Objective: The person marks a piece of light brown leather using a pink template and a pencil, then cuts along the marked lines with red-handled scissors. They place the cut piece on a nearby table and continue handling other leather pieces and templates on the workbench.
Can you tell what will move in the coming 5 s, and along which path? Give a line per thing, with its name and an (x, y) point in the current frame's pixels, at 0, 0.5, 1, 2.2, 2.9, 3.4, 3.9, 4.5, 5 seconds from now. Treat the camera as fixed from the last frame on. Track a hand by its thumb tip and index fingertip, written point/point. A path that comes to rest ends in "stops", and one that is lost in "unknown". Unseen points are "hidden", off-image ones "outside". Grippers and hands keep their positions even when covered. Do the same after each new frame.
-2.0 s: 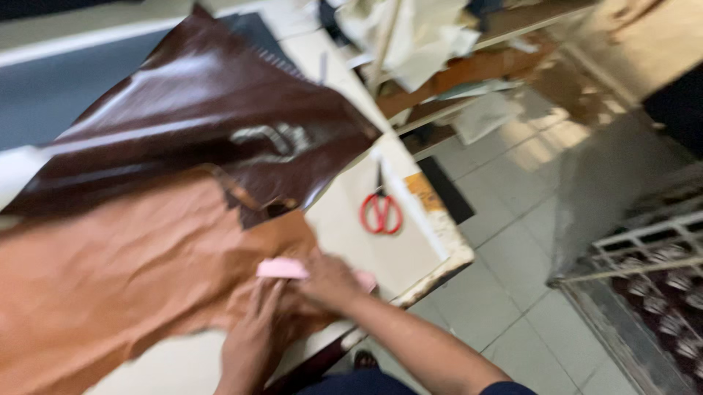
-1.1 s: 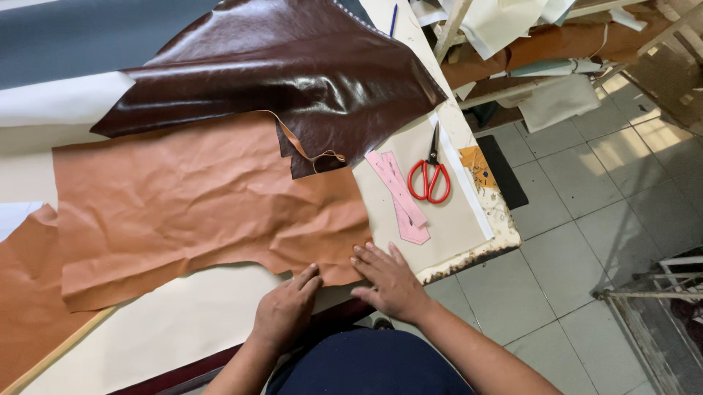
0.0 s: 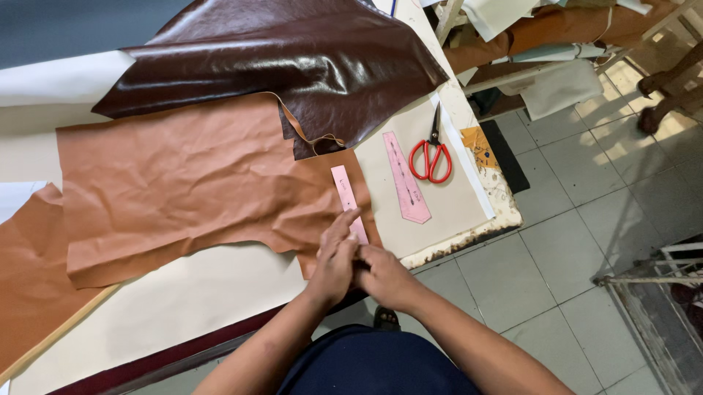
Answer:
pink rectangular strip template: (350, 206) (356, 211) (359, 208) (380, 180) (372, 176) stops
left hand: (349, 239)/(353, 214) (359, 233)/(356, 202) (354, 237)/(347, 202) (295, 217)/(294, 221) (302, 211)/(302, 209) (304, 212)/(305, 208) (295, 210)/(300, 204) (305, 216)/(312, 189) (327, 222)/(334, 208)
right hand: (355, 270)/(345, 258) (382, 255)/(383, 230) (372, 254)/(367, 228) (389, 217)/(395, 200) (326, 234)/(321, 215) (323, 222)/(326, 218) (379, 188)/(388, 181) (368, 220)/(367, 208) (341, 210)/(346, 198)

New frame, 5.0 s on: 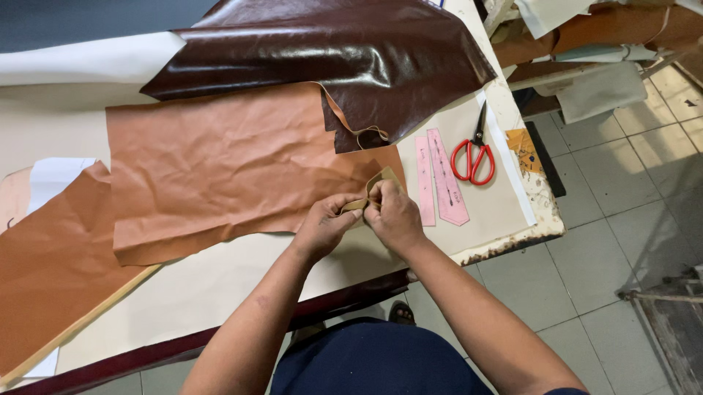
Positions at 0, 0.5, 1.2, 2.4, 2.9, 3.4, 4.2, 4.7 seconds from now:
pink rectangular strip template: (424, 181) (424, 181) (423, 180) (400, 213) stops
left hand: (356, 216)/(363, 203) (346, 202)/(351, 200) (373, 267)/(373, 259) (392, 248)/(387, 211) stops
right hand: (370, 204)/(377, 194) (379, 212)/(383, 205) (415, 213)/(435, 199) (411, 244)/(406, 226) (409, 244)/(403, 223) (411, 242)/(405, 226) (403, 250)/(402, 225) (404, 251)/(401, 227)

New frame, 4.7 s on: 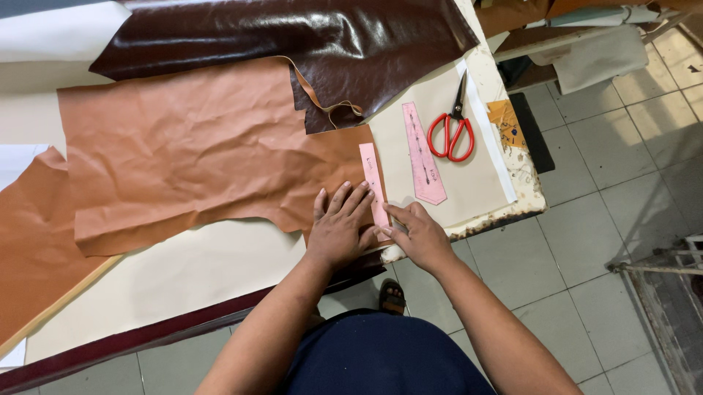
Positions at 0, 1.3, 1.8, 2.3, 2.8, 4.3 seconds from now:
thin marking pencil: (399, 223) (388, 141) (385, 141) (383, 139) (400, 223) (390, 143)
left hand: (376, 229)/(369, 193) (381, 225)/(374, 165) (381, 225)/(375, 164) (381, 225)/(376, 165) (378, 215)/(374, 164) (381, 223)/(371, 166)
right hand: (387, 231)/(384, 206) (382, 137)/(377, 140) (376, 139)/(375, 138) (375, 140)/(374, 138) (397, 249)/(392, 213) (392, 139)/(388, 141)

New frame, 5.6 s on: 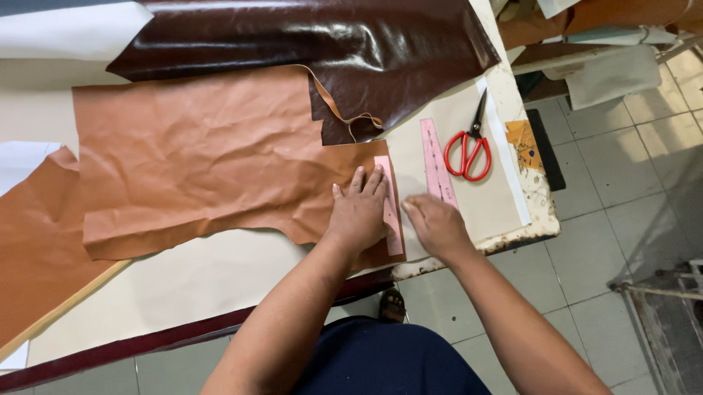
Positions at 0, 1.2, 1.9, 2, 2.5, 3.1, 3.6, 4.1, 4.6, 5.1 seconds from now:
thin marking pencil: (409, 205) (415, 238) (407, 254) (406, 255) (392, 217) (394, 204) (402, 167) (389, 161) (406, 165) (399, 194)
left hand: (386, 235)/(384, 178) (387, 236)/(381, 174) (386, 234)/(381, 174) (385, 235)/(381, 174) (376, 200)/(383, 176) (389, 237)/(381, 169) stops
right hand: (406, 206)/(407, 203) (412, 238)/(413, 234) (404, 256)/(402, 251) (402, 257)/(400, 253) (393, 223)/(393, 218) (393, 209)/(393, 204) (403, 166)/(405, 163) (388, 160)/(389, 157) (403, 162)/(405, 163) (400, 196)/(401, 192)

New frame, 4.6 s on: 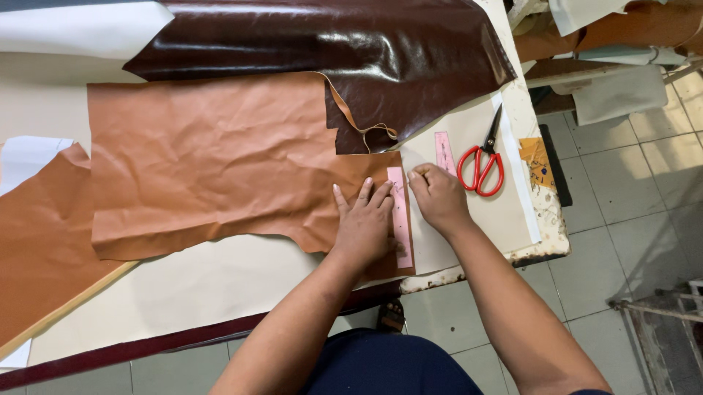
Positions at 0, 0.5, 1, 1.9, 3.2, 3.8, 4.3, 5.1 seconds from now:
pink rectangular strip template: (401, 217) (401, 217) (401, 217) (391, 217) (382, 218) stops
thin marking pencil: (415, 176) (407, 205) (416, 215) (410, 238) (406, 249) (410, 228) (414, 209) (382, 177)
left hand: (399, 249)/(388, 199) (395, 248)/(388, 197) (393, 247)/(387, 197) (384, 245)/(381, 203) (380, 250)/(375, 211) (378, 248)/(374, 210) (379, 243)/(379, 211) (388, 237)/(391, 207)
right hand: (413, 173)/(415, 174) (408, 206)/(409, 203) (417, 212)/(417, 212) (407, 241)/(401, 230) (402, 254)/(392, 238) (383, 255)/(391, 221) (408, 212)/(406, 211) (377, 179)/(380, 179)

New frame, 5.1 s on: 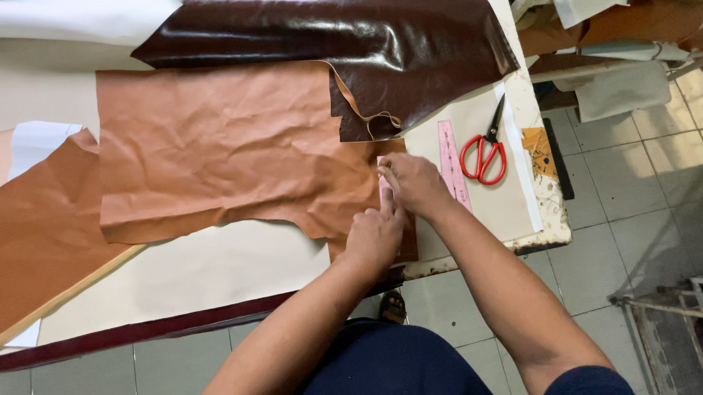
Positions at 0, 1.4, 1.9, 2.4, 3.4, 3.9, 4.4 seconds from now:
thin marking pencil: (384, 168) (390, 210) (390, 230) (399, 260) (400, 215) (398, 195) hidden
left hand: (390, 228)/(393, 198) (384, 237)/(381, 194) (377, 225)/(382, 187) (381, 232)/(381, 187) (381, 236)/(382, 188) (383, 238)/(378, 193) (375, 238)/(367, 209)
right hand: (380, 169)/(383, 169) (388, 214)/(390, 209) (389, 233)/(390, 227) (394, 265)/(394, 260) (404, 216)/(403, 212) (400, 196)/(399, 192) (383, 228)/(401, 206)

